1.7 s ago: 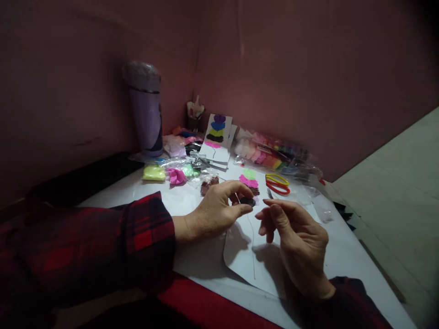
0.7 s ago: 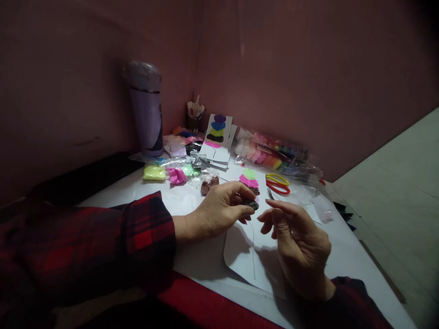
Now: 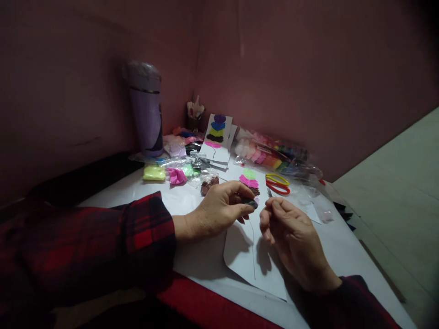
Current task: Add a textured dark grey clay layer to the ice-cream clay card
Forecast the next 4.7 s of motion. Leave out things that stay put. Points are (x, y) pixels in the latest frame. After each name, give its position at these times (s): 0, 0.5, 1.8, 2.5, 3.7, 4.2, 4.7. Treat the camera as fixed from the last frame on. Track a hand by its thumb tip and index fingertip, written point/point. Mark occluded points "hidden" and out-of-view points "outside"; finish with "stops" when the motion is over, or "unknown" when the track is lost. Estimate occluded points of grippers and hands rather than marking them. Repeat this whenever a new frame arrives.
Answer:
dark grey clay lump: (250, 204) (250, 204) (242, 203) stops
left hand: (256, 209)/(254, 199) (257, 208)/(253, 199) (255, 198)/(246, 199) (243, 195)/(250, 201) (251, 202)/(251, 202) stops
right hand: (272, 199)/(269, 206) (265, 200)/(263, 209) (262, 205)/(258, 210) (259, 206)/(255, 212) unknown

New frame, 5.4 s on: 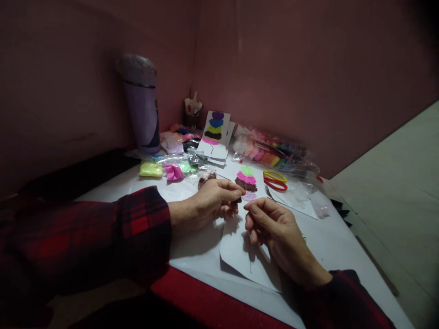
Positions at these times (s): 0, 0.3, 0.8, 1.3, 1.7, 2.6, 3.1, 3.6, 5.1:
right hand: (248, 203)/(247, 209) (247, 204)/(247, 210) (242, 207)/(241, 215) (234, 217)/(236, 226) (234, 222)/(237, 233) (232, 225)/(234, 236) (232, 227)/(233, 238) (232, 227)/(232, 238) (232, 233)/(230, 240)

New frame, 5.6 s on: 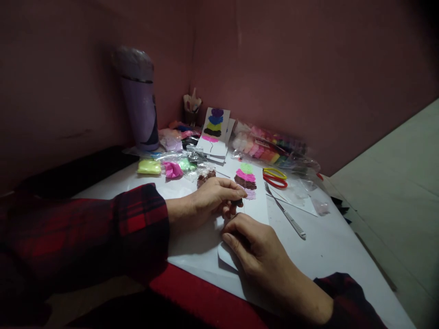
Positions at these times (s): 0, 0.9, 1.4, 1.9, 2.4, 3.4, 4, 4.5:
dark grey clay lump: (239, 202) (237, 195) (235, 185) (235, 183) (245, 178) (245, 178) (249, 177) (257, 179)
left hand: (247, 195)/(245, 197) (249, 188)/(244, 192) (237, 176)/(242, 183) (243, 172)/(244, 185) (255, 168)/(253, 182) (250, 169)/(253, 179) (256, 169)/(255, 179) (258, 163)/(252, 184)
right hand: (229, 236)/(228, 244) (234, 219)/(233, 227) (273, 169)/(271, 177) (269, 181)/(261, 186) (269, 182)/(261, 187) (276, 173)/(268, 183) (257, 185)/(257, 178) (255, 186)/(257, 180)

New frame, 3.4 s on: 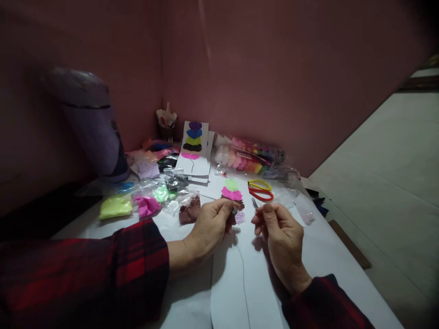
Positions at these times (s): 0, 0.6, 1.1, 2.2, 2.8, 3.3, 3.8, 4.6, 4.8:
dark grey clay lump: (233, 211) (237, 211) (246, 215) (243, 218) stops
left hand: (237, 201)/(241, 211) (244, 203)/(243, 210) (245, 199)/(241, 218) (249, 207)/(243, 219) (251, 212)/(241, 222) (253, 214)/(243, 226) (250, 210)/(243, 225) stops
right hand: (264, 203)/(258, 212) (247, 219)/(246, 213) (245, 221)/(246, 216) (248, 219)/(245, 213) (245, 222)/(241, 213) (244, 220)/(240, 209) (245, 221)/(241, 214) stops

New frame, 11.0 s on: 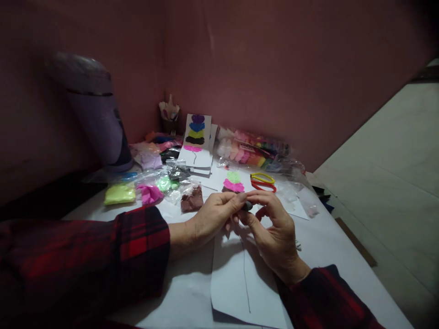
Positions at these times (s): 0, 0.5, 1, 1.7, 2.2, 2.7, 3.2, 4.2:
left hand: (250, 195)/(244, 214) (253, 203)/(246, 213) (250, 198)/(244, 214) (252, 197)/(243, 214) (252, 195)/(245, 216) (252, 196)/(245, 219) (250, 194)/(242, 222) (251, 194)/(240, 223)

